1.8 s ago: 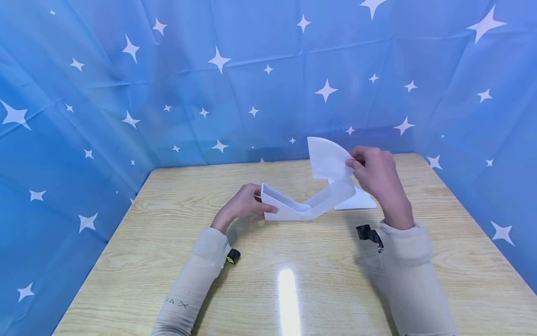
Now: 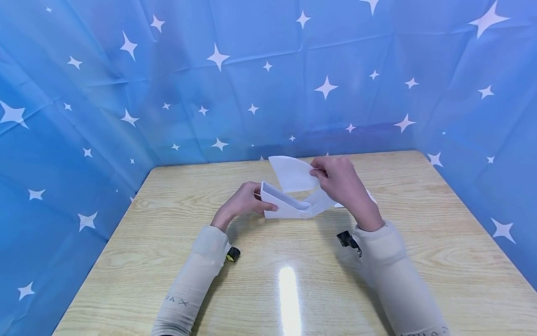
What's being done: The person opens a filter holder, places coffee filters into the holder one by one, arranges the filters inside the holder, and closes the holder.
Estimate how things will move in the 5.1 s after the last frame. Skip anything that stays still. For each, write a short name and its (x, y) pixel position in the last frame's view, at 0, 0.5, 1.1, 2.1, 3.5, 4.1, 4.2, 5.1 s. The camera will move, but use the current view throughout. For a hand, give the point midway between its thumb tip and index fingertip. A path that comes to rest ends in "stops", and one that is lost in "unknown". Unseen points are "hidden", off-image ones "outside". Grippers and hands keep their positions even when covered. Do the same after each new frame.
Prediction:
white paper coffee filter: (293, 175) (285, 182) (283, 188) (282, 194) (282, 198) stops
right hand: (317, 172) (308, 180) (307, 188) (307, 197) (302, 202) (300, 205) stops

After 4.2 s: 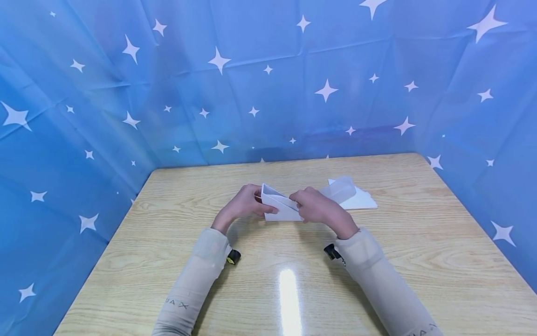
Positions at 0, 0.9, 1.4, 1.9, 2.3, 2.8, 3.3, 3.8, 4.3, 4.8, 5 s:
right hand: (301, 207) (300, 209) (310, 194) (336, 172) (346, 166) (357, 166) (359, 176) (363, 183) (363, 190) stops

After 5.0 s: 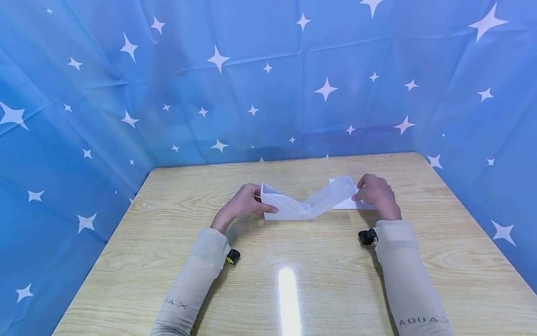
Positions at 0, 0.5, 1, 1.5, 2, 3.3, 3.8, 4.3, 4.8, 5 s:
white paper coffee filter: (349, 196) (348, 195) (348, 194) (348, 194) (348, 194) (348, 181) (348, 174) (347, 170) (343, 166) (341, 165)
right hand: (363, 192) (364, 192) (363, 194) (363, 190) (363, 190) (367, 177) (368, 172) (369, 166) (365, 161) (363, 161)

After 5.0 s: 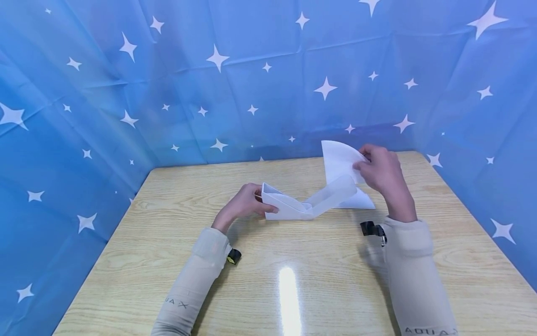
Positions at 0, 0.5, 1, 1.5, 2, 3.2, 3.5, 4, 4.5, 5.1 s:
white paper coffee filter: (341, 164) (332, 163) (323, 164) (313, 165) (304, 170) (289, 181) (286, 184) (284, 187) stops
right hand: (362, 160) (352, 158) (343, 160) (334, 162) (324, 167) (307, 179) (305, 181) (302, 183) (301, 186) (302, 191)

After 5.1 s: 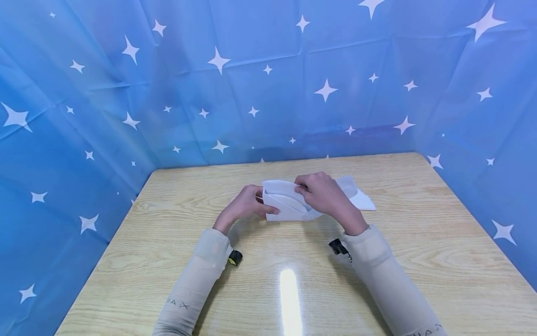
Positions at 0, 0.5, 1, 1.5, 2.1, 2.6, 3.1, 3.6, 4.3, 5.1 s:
right hand: (303, 192) (304, 194) (306, 195) (307, 196) (306, 198) (304, 201) (304, 202) (304, 204) (305, 203) (312, 187)

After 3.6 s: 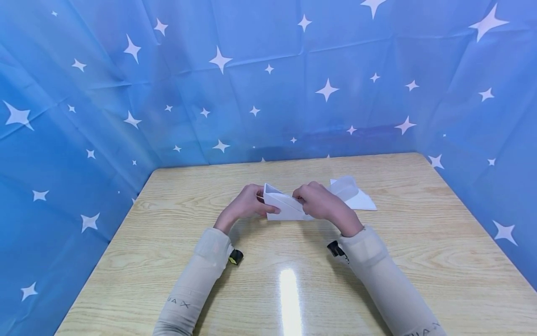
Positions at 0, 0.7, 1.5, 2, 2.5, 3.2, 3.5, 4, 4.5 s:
right hand: (305, 203) (306, 203) (313, 186) (323, 175) (338, 165) (353, 166) (355, 170) (360, 180) (360, 189)

